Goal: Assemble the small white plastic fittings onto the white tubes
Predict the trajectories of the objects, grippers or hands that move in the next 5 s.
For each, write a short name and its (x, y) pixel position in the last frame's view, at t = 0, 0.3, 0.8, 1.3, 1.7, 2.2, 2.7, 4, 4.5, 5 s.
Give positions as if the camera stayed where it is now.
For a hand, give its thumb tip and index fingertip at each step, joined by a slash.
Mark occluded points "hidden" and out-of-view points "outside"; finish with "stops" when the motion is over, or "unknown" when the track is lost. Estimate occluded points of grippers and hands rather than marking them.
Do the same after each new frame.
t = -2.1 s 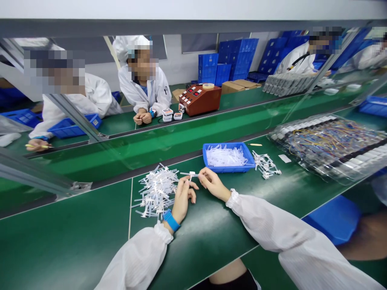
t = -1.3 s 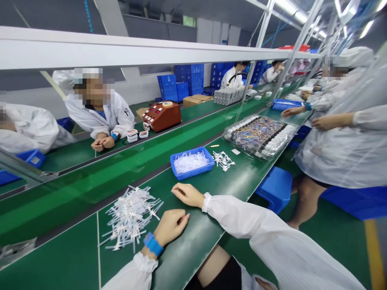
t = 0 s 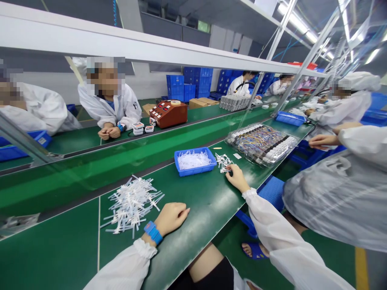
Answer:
small white fitting on a tube: hidden (227, 168) (211, 170) (164, 181) (160, 187) (173, 190) (174, 191) (166, 188) stops
thin white tube: hidden hidden hidden hidden hidden hidden (189, 155) (169, 185) stops
left hand: (188, 209)/(181, 219) (188, 209)/(181, 219) (189, 206)/(188, 213) (174, 191)/(173, 187) (162, 188)/(162, 189) (175, 192)/(175, 194) (174, 192)/(174, 196) (166, 190)/(168, 191) stops
right hand: (228, 173)/(225, 169) (228, 171)/(226, 170) (216, 173)/(215, 173) (168, 184)/(168, 183) (164, 192)/(164, 191) (190, 160)/(190, 159) (189, 160)/(189, 158) (168, 187)/(169, 187) (168, 189)/(170, 189) (168, 191)/(170, 191)

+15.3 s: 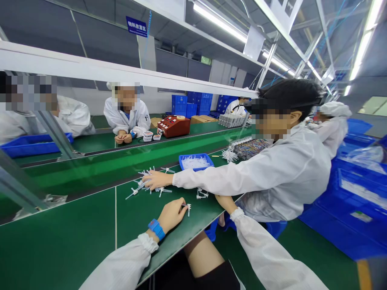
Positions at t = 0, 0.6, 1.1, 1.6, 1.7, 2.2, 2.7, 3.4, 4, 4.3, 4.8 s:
bunch of white tube assemblies: hidden (162, 172) (154, 173) (143, 174) (141, 175) (145, 177) (178, 159) hidden hidden hidden hidden
white fitting with tubes attached: (134, 192) (134, 192) (134, 192) (135, 185) (137, 181) (141, 180) (150, 176) (150, 176) (158, 184) (211, 144) hidden
left hand: (187, 206)/(185, 208) (185, 210)/(182, 214) (192, 233)/(185, 235) (192, 230)/(185, 234) (192, 229)/(185, 234) (191, 229)/(185, 233) (191, 226)/(185, 232) (191, 227)/(184, 232) (190, 225)/(184, 231) (191, 223)/(184, 231) (192, 222)/(184, 230)
right hand: (212, 189)/(212, 182) (210, 193)/(207, 189) (148, 184)/(153, 170) (136, 189)/(140, 180) (136, 185)/(140, 182) (143, 182)/(145, 184) (181, 160)/(183, 162) (175, 156)/(173, 156) (161, 185)/(161, 185) (210, 149)/(210, 147) (224, 176)/(224, 173)

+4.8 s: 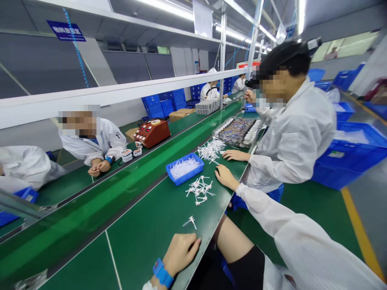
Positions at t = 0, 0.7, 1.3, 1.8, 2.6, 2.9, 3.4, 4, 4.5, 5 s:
small white fitting on a tube: (192, 219) (192, 220) (189, 201) (191, 204) (182, 199) (185, 199) stops
left hand: (199, 239)/(193, 251) (193, 224)/(191, 222) (186, 198)/(187, 202) (187, 200)/(189, 202) (183, 196)/(179, 202) (188, 196)/(181, 203) stops
right hand: (216, 171)/(216, 168) (211, 181)/(210, 184) (208, 186)/(208, 189) (209, 191)/(209, 192) (193, 190)/(193, 192) (191, 194)/(192, 196) (190, 196)/(191, 199) stops

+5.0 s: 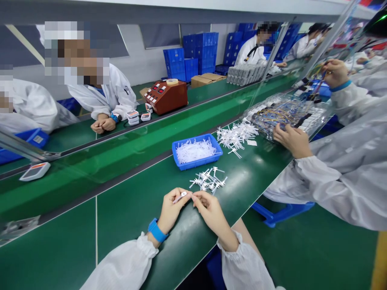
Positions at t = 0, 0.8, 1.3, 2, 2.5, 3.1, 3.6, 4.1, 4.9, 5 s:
small white fitting on a tube: (183, 194) (172, 204) (179, 208) (179, 208) (180, 208) (181, 209) (181, 209) (182, 209) stops
thin white tube: (192, 194) (184, 206) (184, 207) (184, 208) (185, 208) stops
left hand: (190, 195)/(178, 203) (175, 204)/(184, 204) (182, 210)/(190, 207) (182, 211)/(191, 212) (183, 211)/(192, 211) (184, 212)/(194, 214) (185, 212)/(193, 217) (187, 212)/(193, 217) (180, 207)/(182, 209) (180, 207)/(182, 209)
right hand: (192, 197)/(190, 199) (187, 209)/(183, 211) (188, 209)/(184, 210) (188, 209)/(184, 212) (188, 209)/(184, 211) (188, 210)/(183, 213) (189, 210)/(183, 214) (190, 209)/(184, 216) (189, 209)/(187, 212) (189, 209)/(187, 212)

